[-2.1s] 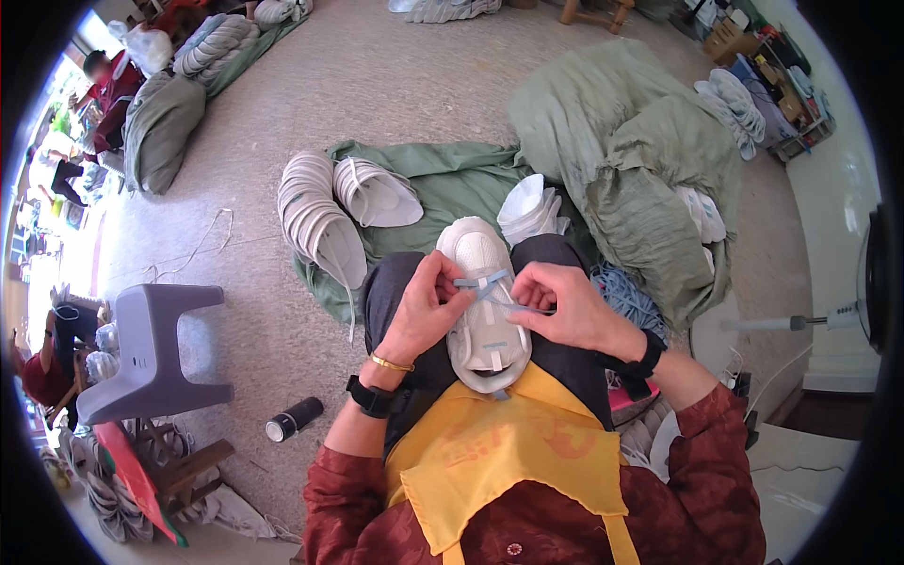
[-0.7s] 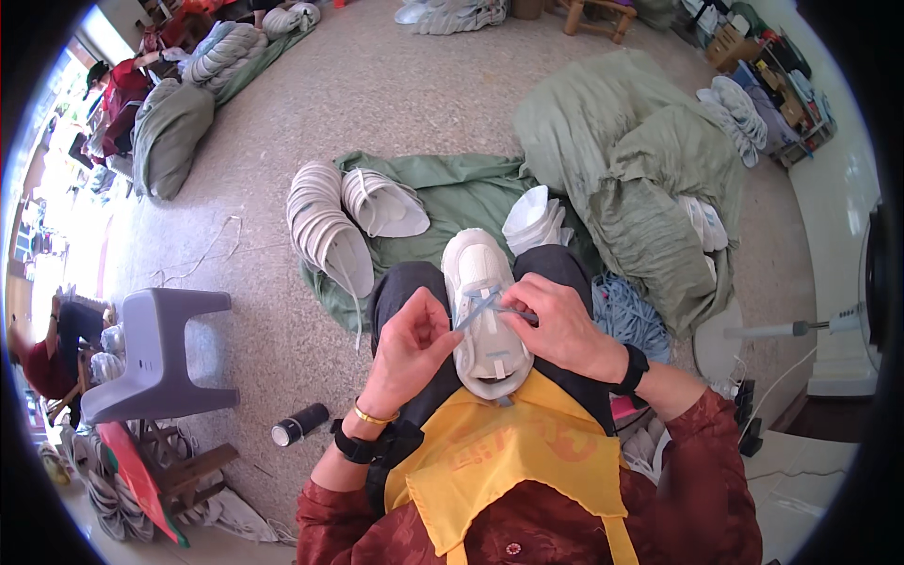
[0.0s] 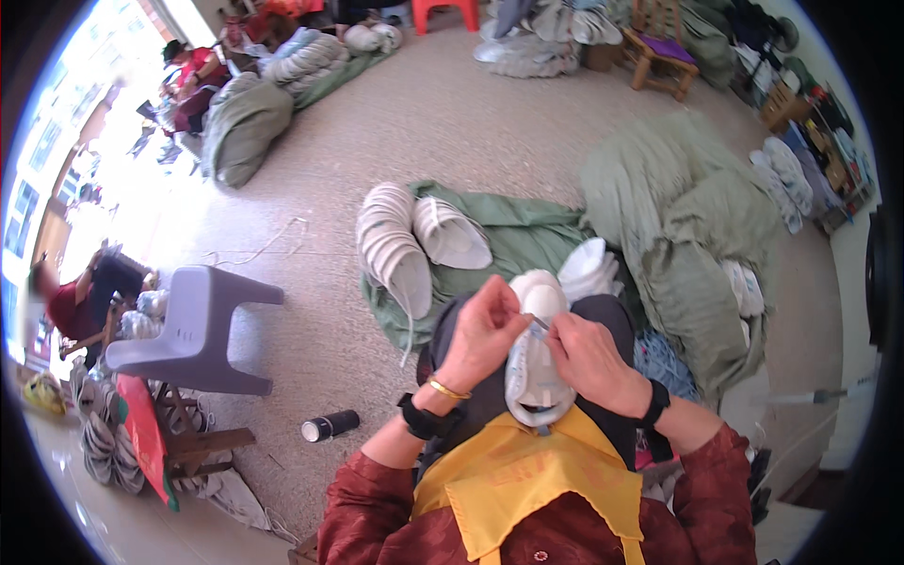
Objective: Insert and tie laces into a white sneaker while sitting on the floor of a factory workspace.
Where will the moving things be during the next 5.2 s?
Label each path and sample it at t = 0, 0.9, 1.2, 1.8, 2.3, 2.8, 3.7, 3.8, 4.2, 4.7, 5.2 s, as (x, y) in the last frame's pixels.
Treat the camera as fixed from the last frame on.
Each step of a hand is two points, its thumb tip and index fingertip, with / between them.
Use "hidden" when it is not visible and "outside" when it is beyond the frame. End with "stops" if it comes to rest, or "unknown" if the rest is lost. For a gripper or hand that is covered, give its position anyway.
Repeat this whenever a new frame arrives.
left hand: (530, 316)/(515, 310) (532, 319)/(520, 316) (505, 352)/(496, 348) (488, 362)/(482, 360) (392, 368)/(390, 367) (272, 362)/(269, 362) (213, 365)/(212, 366) (218, 360)/(216, 360) (201, 292)/(201, 294) (480, 387)/(470, 389) (512, 334)/(499, 335)
right hand: (550, 338)/(557, 334) (561, 341)/(555, 332) (577, 354)/(577, 351) (611, 358)/(611, 353) (689, 359)/(690, 353) (728, 357)/(728, 356) (773, 356)/(773, 355) (766, 357)/(767, 359) (749, 300)/(747, 307) (606, 364)/(600, 366) (577, 334)/(573, 311)

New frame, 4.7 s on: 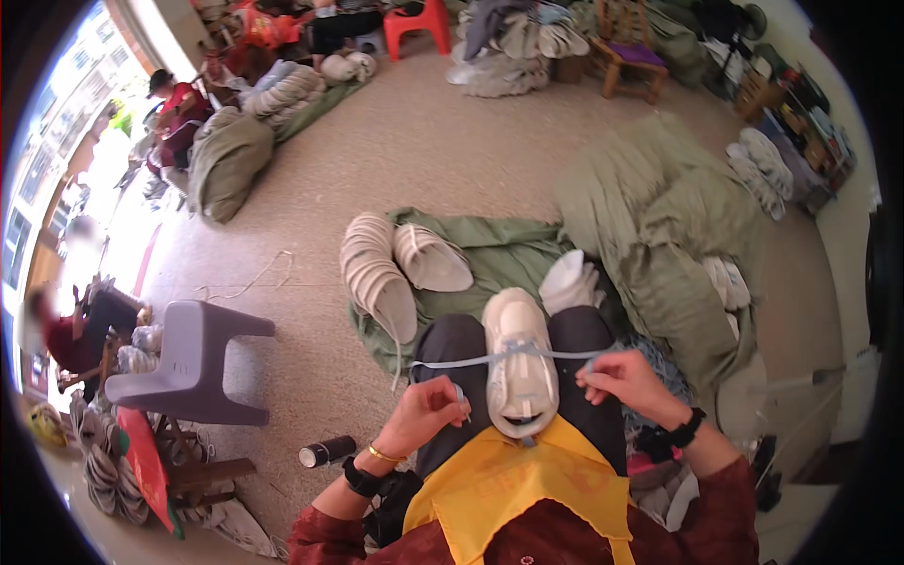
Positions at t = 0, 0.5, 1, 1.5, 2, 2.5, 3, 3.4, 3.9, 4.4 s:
left hand: (465, 405)/(456, 408) (493, 353)/(481, 354) (497, 352)/(487, 352) (500, 351)/(487, 352) (495, 350)/(479, 351) (502, 351)/(494, 351) (509, 369)/(500, 353) (504, 366)/(502, 351) (506, 368)/(500, 349) (501, 362)/(500, 352)
right hand: (589, 374)/(583, 376) (558, 348)/(552, 326) (559, 345)/(552, 325) (550, 343)/(546, 333) (548, 341)/(554, 334) (546, 356)/(546, 345) (555, 355)/(549, 342) (558, 367)/(551, 357) (530, 379)/(530, 367) (511, 361)/(517, 354)

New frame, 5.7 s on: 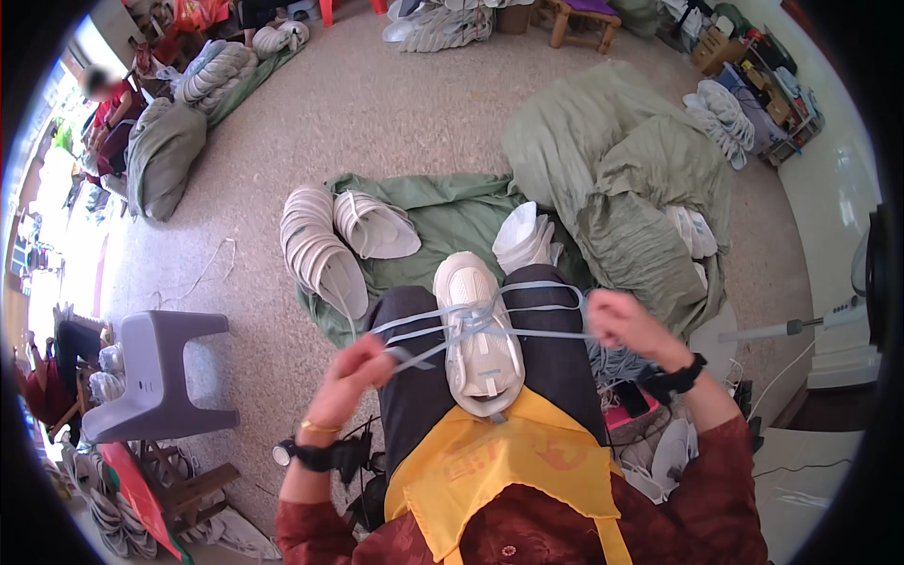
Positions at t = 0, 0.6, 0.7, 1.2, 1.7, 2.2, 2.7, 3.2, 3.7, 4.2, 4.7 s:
left hand: (382, 354)/(376, 365) (423, 335)/(408, 323) (447, 321)/(434, 313) (456, 341)/(448, 333) (458, 331)/(453, 333) (470, 338)/(459, 330) (470, 327)/(457, 328) (471, 332)/(462, 323) (476, 323)/(462, 323) (486, 318)/(465, 318) (473, 342)/(455, 342)
right hand: (589, 315)/(598, 320) (564, 309)/(557, 302) (533, 323)/(528, 312) (514, 330)/(517, 324) (518, 332)/(523, 336) (577, 374)/(582, 379) (579, 376)/(583, 379) (587, 370)/(592, 375) (503, 321)/(496, 308) (511, 331)/(504, 317) (509, 325)/(512, 317)

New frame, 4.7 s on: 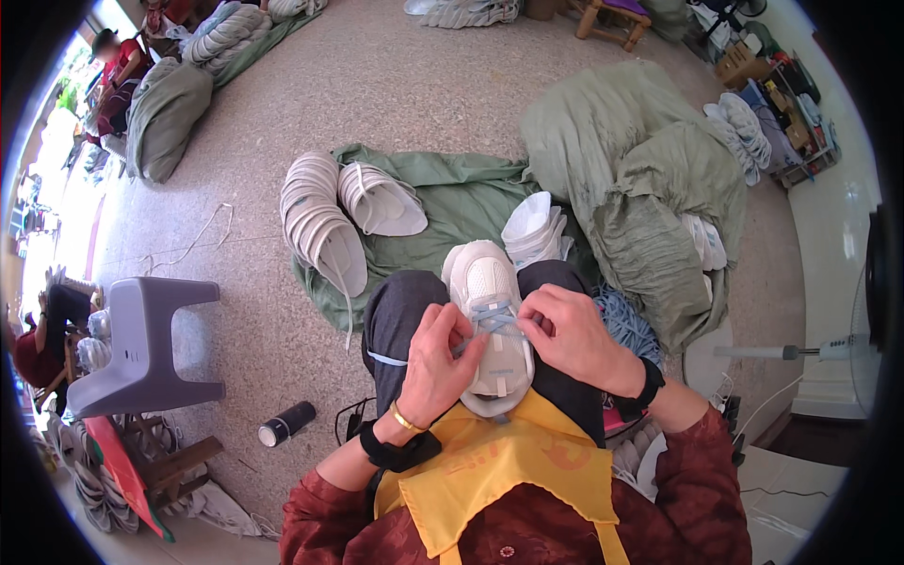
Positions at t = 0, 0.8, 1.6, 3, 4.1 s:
left hand: (483, 337)/(464, 335) (378, 398)/(366, 401) (371, 357)/(357, 356) (347, 368)/(344, 368) (183, 384)/(181, 389)
right hand: (523, 323)/(527, 315) (509, 330)/(513, 307) (511, 342)/(511, 336) (590, 326)/(587, 322) (729, 321)/(727, 319)

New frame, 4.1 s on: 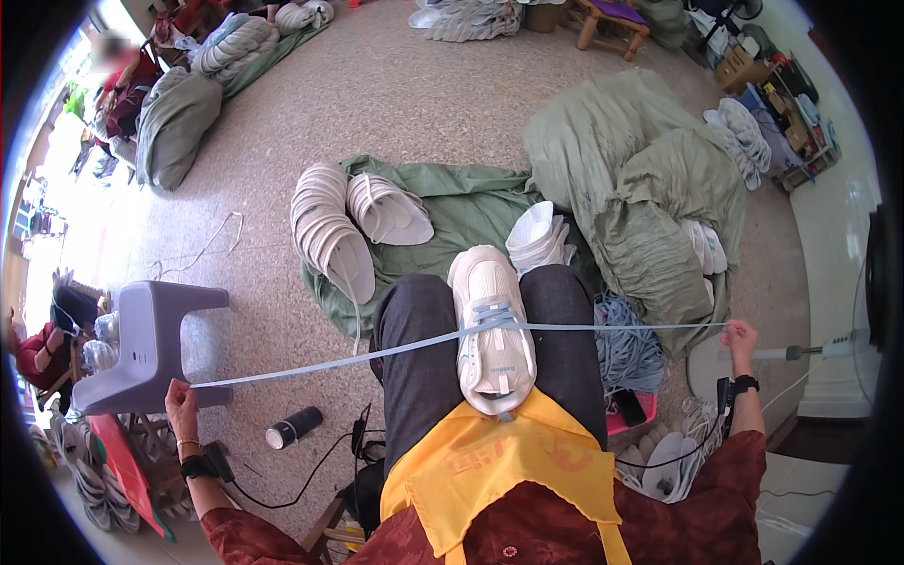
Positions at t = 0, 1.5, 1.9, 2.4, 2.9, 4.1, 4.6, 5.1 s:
left hand: (191, 386)/(188, 391) (446, 345)/(438, 346) (453, 339)/(445, 340) (460, 325)/(453, 327) (460, 330)/(461, 328) (477, 347)/(466, 332) (461, 339)/(462, 327) (503, 339)/(501, 333)
right hand: (731, 323)/(728, 321) (525, 313)/(522, 307) (521, 318)/(519, 312) (522, 319)/(528, 313) (518, 338)/(523, 322) (491, 339)/(489, 330) (497, 337)/(502, 330) (514, 345)/(522, 339)

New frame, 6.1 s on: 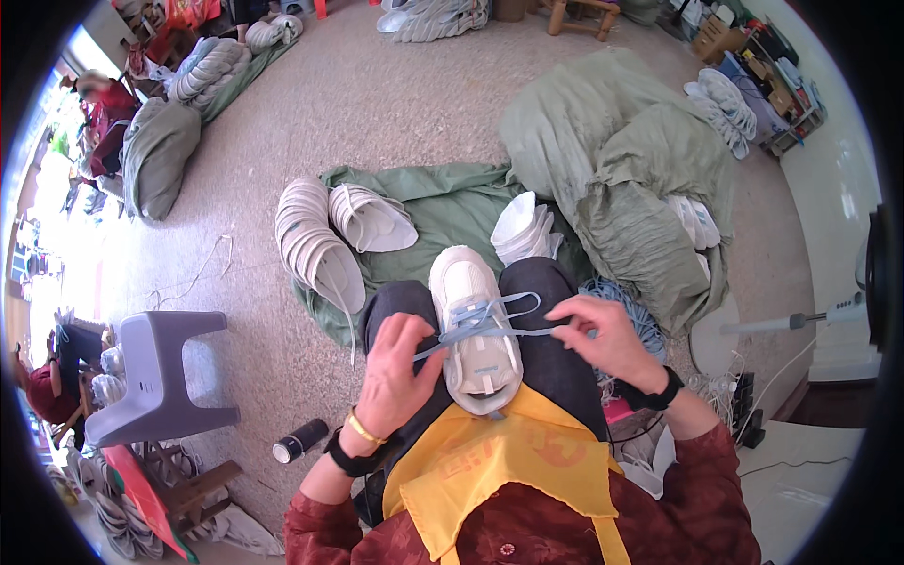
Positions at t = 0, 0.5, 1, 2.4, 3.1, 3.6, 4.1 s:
left hand: (435, 351)/(425, 336) (457, 343)/(448, 333) (458, 348)/(447, 344) (352, 398)/(338, 399) (347, 385)/(336, 383) (347, 387)/(340, 385) (283, 400)/(277, 401)
right hand: (561, 331)/(556, 316) (546, 345)/(549, 339) (526, 293)/(527, 278) (525, 344)/(522, 332) (543, 350)/(541, 341) (548, 346)/(548, 341) (664, 301)/(659, 295)

